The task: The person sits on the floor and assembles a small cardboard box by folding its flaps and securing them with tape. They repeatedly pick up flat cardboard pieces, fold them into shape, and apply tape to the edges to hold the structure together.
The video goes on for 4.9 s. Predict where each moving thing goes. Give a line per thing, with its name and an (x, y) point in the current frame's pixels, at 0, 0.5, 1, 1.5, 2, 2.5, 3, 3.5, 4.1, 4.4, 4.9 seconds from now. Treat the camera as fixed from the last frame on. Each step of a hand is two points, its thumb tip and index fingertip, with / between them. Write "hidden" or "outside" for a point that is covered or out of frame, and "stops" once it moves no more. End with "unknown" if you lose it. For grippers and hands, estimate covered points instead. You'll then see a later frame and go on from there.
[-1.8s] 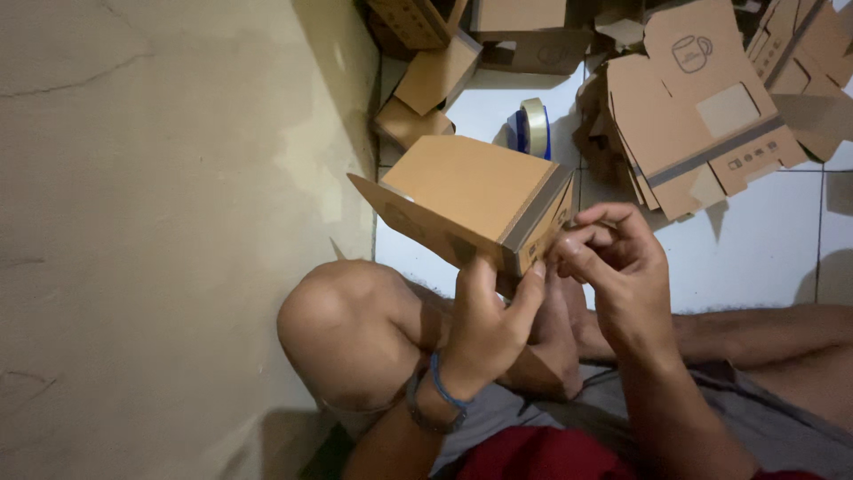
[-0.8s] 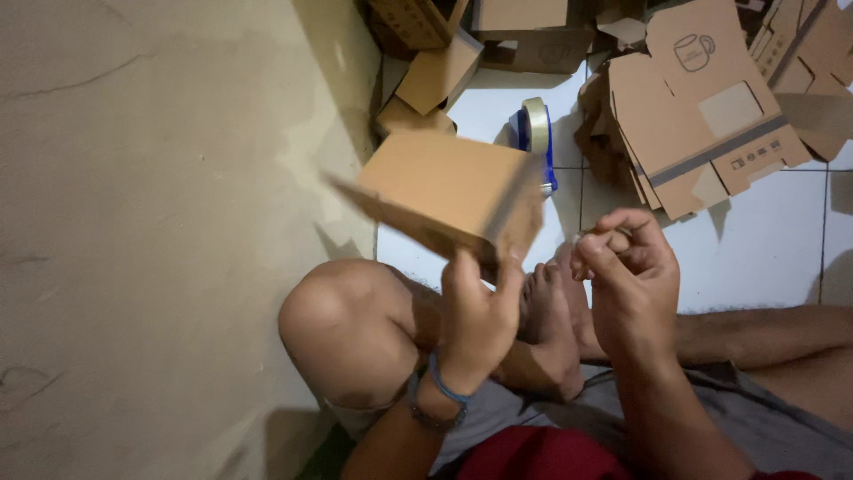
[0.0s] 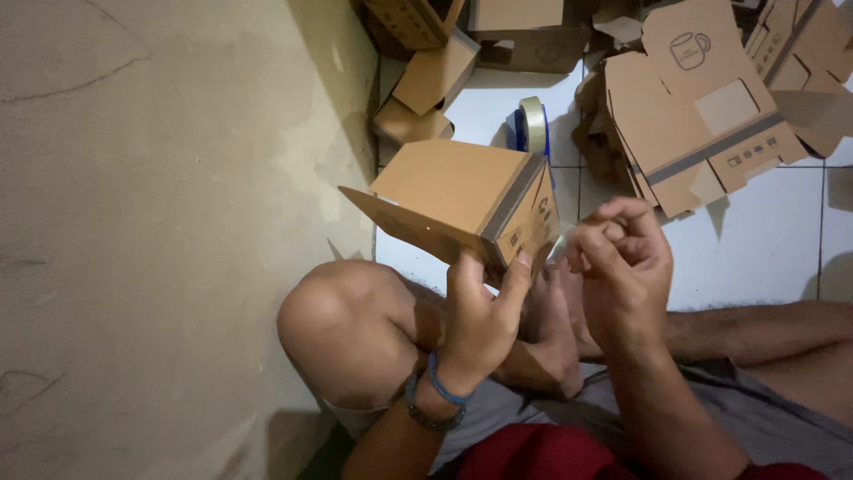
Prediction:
small brown cardboard mug box: (464, 207) (462, 208) (461, 207) (467, 210) (477, 210) (532, 233) (467, 186) (546, 242) hidden hidden hidden
short strip of clear tape: (557, 248) (549, 238) (550, 236) (522, 260) hidden hidden hidden hidden hidden hidden hidden
left hand: (522, 267)/(515, 258) (530, 269)/(524, 249) (534, 277)/(526, 259) (511, 256)/(502, 236) (526, 266)/(506, 237) (565, 297)/(558, 283) (513, 274)/(510, 279) (558, 283)/(567, 248) (530, 272)/(549, 252) (534, 271)/(551, 253) (540, 279)/(558, 261)
right hand: (590, 238)/(605, 219) (562, 238)/(576, 218) (555, 238)/(572, 215) (519, 264)/(545, 217) (578, 261)/(601, 198) (597, 253)/(595, 218) (587, 308)/(593, 219) (591, 271)/(572, 250) (612, 153)/(668, 114) (629, 162)/(677, 110) (631, 209)/(652, 170)

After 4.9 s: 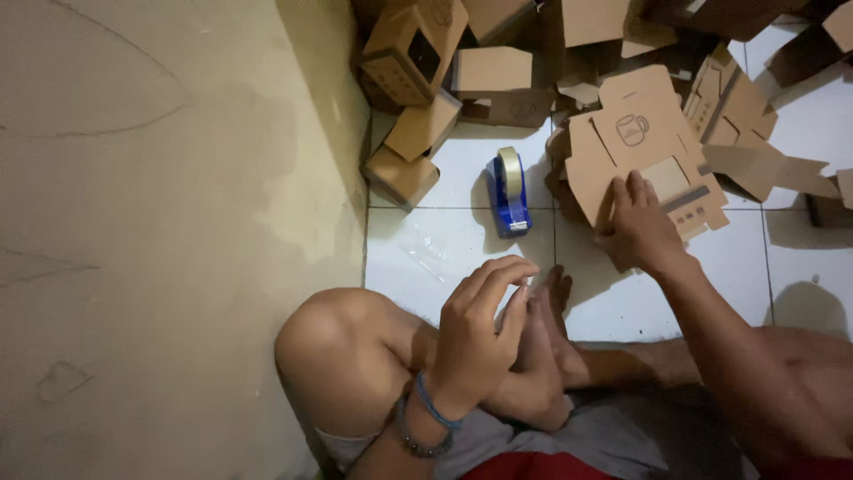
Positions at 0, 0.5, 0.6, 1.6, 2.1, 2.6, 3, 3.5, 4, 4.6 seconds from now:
small brown cardboard mug box: (642, 163) (599, 270) (565, 280) (602, 287) (585, 277) (604, 307) (621, 319) (612, 337) (596, 342) (608, 330)
left hand: (521, 293)/(536, 278) (434, 254)/(499, 246) (428, 263)/(492, 236) (590, 374)/(546, 249) (539, 290)/(510, 259) (561, 318)/(490, 224) (575, 317)/(521, 229) (575, 335)/(565, 297) (548, 322)/(538, 330) (569, 312)/(518, 246)
right hand: (599, 243)/(615, 210) (726, 268)/(693, 230) (672, 272)/(645, 251) (610, 309)/(631, 228) (651, 297)/(626, 280) (711, 267)/(657, 226) (717, 270)/(656, 237) (678, 279)/(638, 296) (662, 278)/(626, 298) (694, 291)/(662, 289)

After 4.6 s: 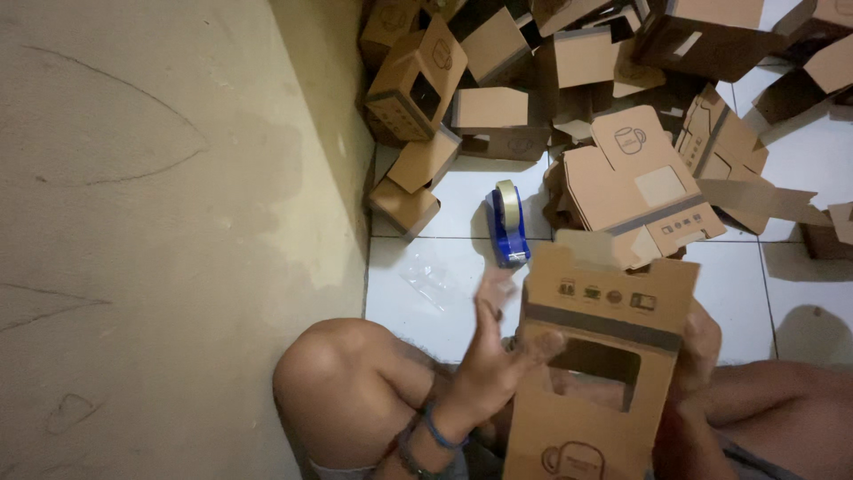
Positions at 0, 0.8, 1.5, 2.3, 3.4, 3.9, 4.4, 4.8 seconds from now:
small brown cardboard mug box: (597, 360) (539, 288) (584, 320) (581, 290) (524, 280) (530, 277) (533, 274) (524, 280)
left hand: (555, 342)/(508, 277) (556, 334)/(489, 259) (592, 390)/(538, 270) (587, 347)/(572, 318) (532, 332)/(537, 305) (553, 332)/(551, 295) (551, 342)/(552, 306) (548, 349)/(551, 323)
right hand: (684, 322)/(653, 320) (581, 339)/(581, 282) (644, 333)/(624, 325) (603, 346)/(584, 334) (623, 259)/(606, 241) (583, 288)/(575, 272) (568, 302)/(573, 254) (561, 303)/(555, 272)

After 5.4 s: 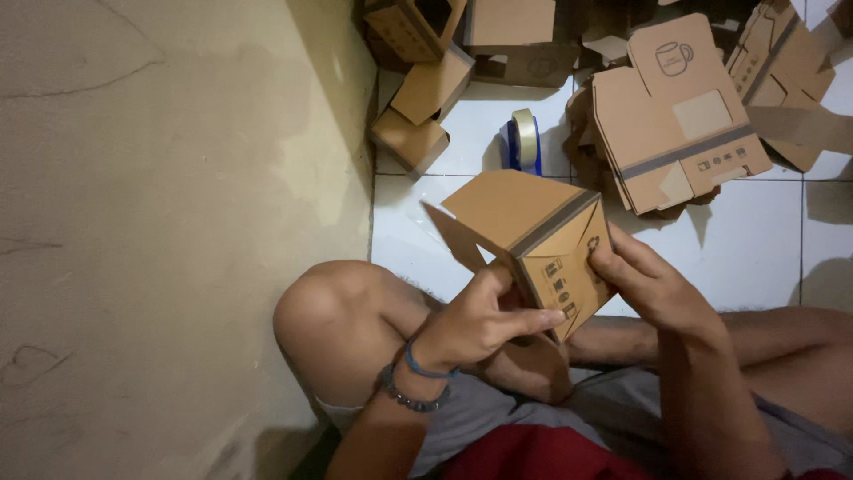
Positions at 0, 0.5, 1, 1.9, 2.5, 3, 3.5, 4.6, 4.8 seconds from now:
small brown cardboard mug box: (530, 247) (523, 245) (414, 200) (418, 211) (425, 210) (429, 206) (438, 200) (455, 208) (456, 207)
left hand: (563, 323)/(578, 287) (557, 314)/(571, 275) (444, 245)/(417, 202) (457, 256)/(436, 212) (464, 257)/(440, 210) (459, 249)/(454, 208) (478, 250)/(449, 205) (476, 252)/(448, 208) (472, 247)/(450, 208)
right hand: (598, 261)/(567, 243) (591, 267)/(566, 218) (540, 190)/(541, 185) (546, 193)/(538, 190) (559, 179)/(555, 178) (564, 189)/(561, 190) (559, 197)/(557, 196) (556, 200)/(548, 202) (548, 198)/(541, 211)

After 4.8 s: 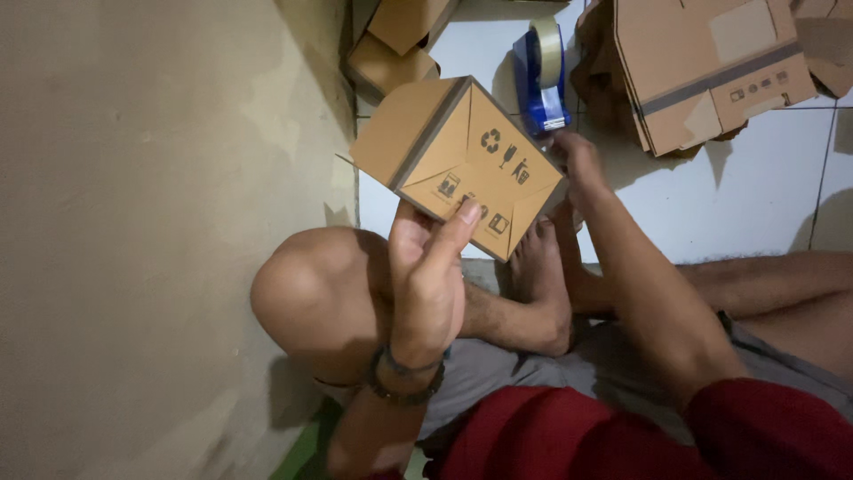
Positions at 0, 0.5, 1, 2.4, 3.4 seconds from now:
small brown cardboard mug box: (458, 163) (455, 174) (454, 170) (539, 223) hidden
short strip of clear tape: (548, 144) (582, 195) (531, 227) (561, 214) hidden
left hand: (480, 215)/(450, 163) (465, 204)/(460, 168) (498, 230)/(494, 188) (535, 234)/(542, 204) (565, 267)/(558, 217)
right hand: (555, 138)/(547, 154) (603, 183)/(604, 161) (547, 222)/(561, 165) (565, 206)/(579, 165) outside

